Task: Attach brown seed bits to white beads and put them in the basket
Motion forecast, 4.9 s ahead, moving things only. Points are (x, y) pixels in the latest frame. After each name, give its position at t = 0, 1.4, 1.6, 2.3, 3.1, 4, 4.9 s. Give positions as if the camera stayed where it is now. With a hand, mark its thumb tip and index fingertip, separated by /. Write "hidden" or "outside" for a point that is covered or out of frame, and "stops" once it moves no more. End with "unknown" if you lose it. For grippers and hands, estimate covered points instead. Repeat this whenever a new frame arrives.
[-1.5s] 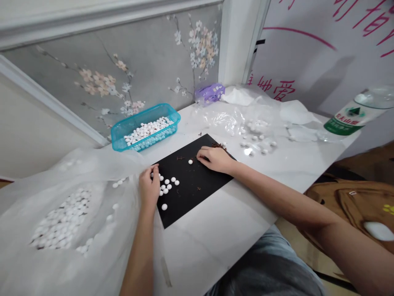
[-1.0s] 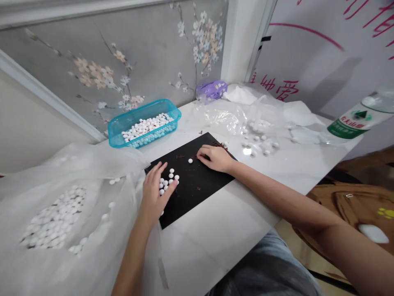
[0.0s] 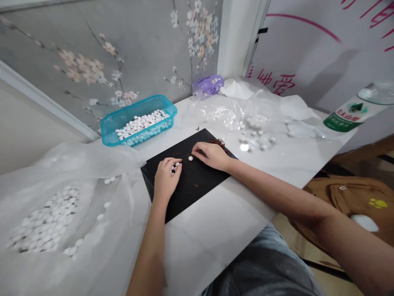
bunch of white beads: (175, 169) (175, 178) stops
white bead: hidden (179, 170) (182, 169) (186, 169) (185, 170) (185, 170) (183, 161)
left hand: (180, 164)/(182, 162) (182, 174)/(181, 163) (182, 172)/(181, 165) (185, 172)/(184, 169) (185, 172)/(182, 170) (185, 172)/(182, 170) (182, 172)/(180, 171)
right hand: (194, 153)/(194, 154) (191, 165)/(185, 159) (191, 165)/(185, 159) (190, 167)/(183, 163) (191, 169)/(188, 167) (190, 169)/(187, 168) (203, 160)/(203, 162)

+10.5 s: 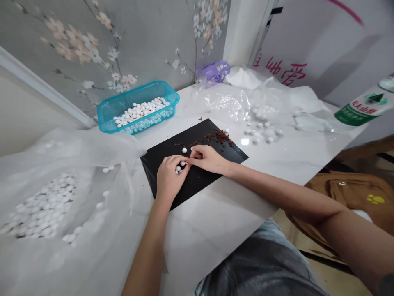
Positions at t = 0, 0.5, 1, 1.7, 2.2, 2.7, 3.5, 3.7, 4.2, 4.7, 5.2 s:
white bead: hidden hidden hidden hidden (177, 163) (184, 160) (190, 161) stops
left hand: (188, 164)/(188, 162) (187, 164)/(188, 162) (187, 163)/(186, 156) (180, 165)/(177, 159) (178, 164)/(173, 160) (184, 162)/(185, 158) (188, 165)/(189, 157) (188, 165)/(189, 157) (189, 165)/(188, 160) stops
right hand: (188, 161)/(194, 161) (188, 160)/(194, 160) (201, 140)/(204, 143) (202, 145)/(204, 146) (201, 139)/(202, 141) (196, 144)/(194, 144) (193, 161)/(190, 152) (192, 162)/(190, 153) (192, 161)/(190, 154) (193, 161)/(198, 154) (193, 161)/(202, 153)

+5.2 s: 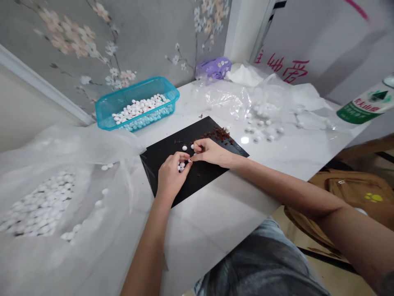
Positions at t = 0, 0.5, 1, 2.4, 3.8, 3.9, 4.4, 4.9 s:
left hand: (188, 163)/(188, 159) (188, 163)/(188, 160) (189, 163)/(188, 160) (189, 162)/(187, 156) (175, 164)/(177, 157) (175, 165)/(178, 157) (180, 160)/(181, 156) (184, 162)/(186, 157)
right hand: (193, 159)/(203, 151) (192, 159)/(204, 149) (194, 159)/(204, 148) (191, 158)/(205, 150) (204, 142)/(203, 143) (204, 141)/(203, 142) (204, 147)/(200, 145) (197, 148)/(195, 147)

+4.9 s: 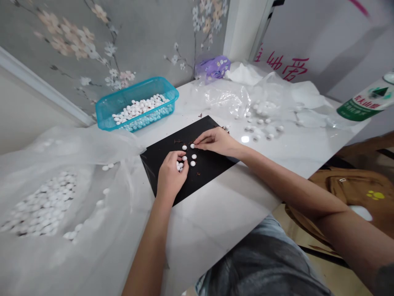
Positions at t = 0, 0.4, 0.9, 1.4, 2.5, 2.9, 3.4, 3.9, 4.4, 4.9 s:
white bead: (185, 158) (185, 158) (189, 159) (189, 159) (189, 160) (189, 160) (189, 158) (189, 158) (189, 164) (189, 164)
left hand: (184, 161)/(186, 157) (184, 162)/(186, 156) (188, 163)/(188, 154) (188, 162)/(188, 154) (188, 163)/(186, 158) (188, 163)/(186, 159) (189, 162)/(186, 154) (190, 162)/(186, 153) (179, 166)/(182, 155) (173, 160)/(172, 155)
right hand: (197, 148)/(195, 146) (193, 151)/(189, 150) (191, 158)/(190, 151) (191, 159)/(190, 151) (189, 159)/(196, 153) (191, 158)/(196, 153) (192, 153)/(195, 148) (208, 140)/(206, 137) (212, 146)/(207, 145) (206, 140)/(202, 141)

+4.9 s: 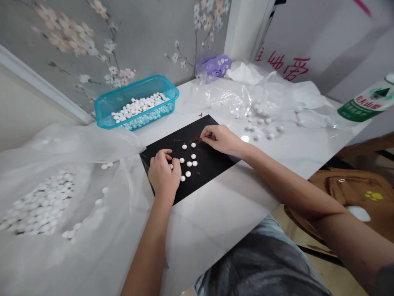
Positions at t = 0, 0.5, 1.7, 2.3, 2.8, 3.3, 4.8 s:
white bead: hidden (177, 156) (181, 153) (177, 153) (190, 157) (201, 164) (202, 165)
left hand: (172, 159)/(172, 154) (178, 158)/(178, 155) (180, 156)/(180, 152) (177, 155)/(178, 153) (190, 161)/(188, 157) (200, 166)/(200, 159) (202, 167)/(200, 162)
right hand: (206, 140)/(202, 141) (200, 143)/(196, 144) (203, 147)/(198, 149) (208, 152)/(200, 149) (197, 151)/(199, 154) (206, 160)/(208, 162) (201, 165)/(205, 163)

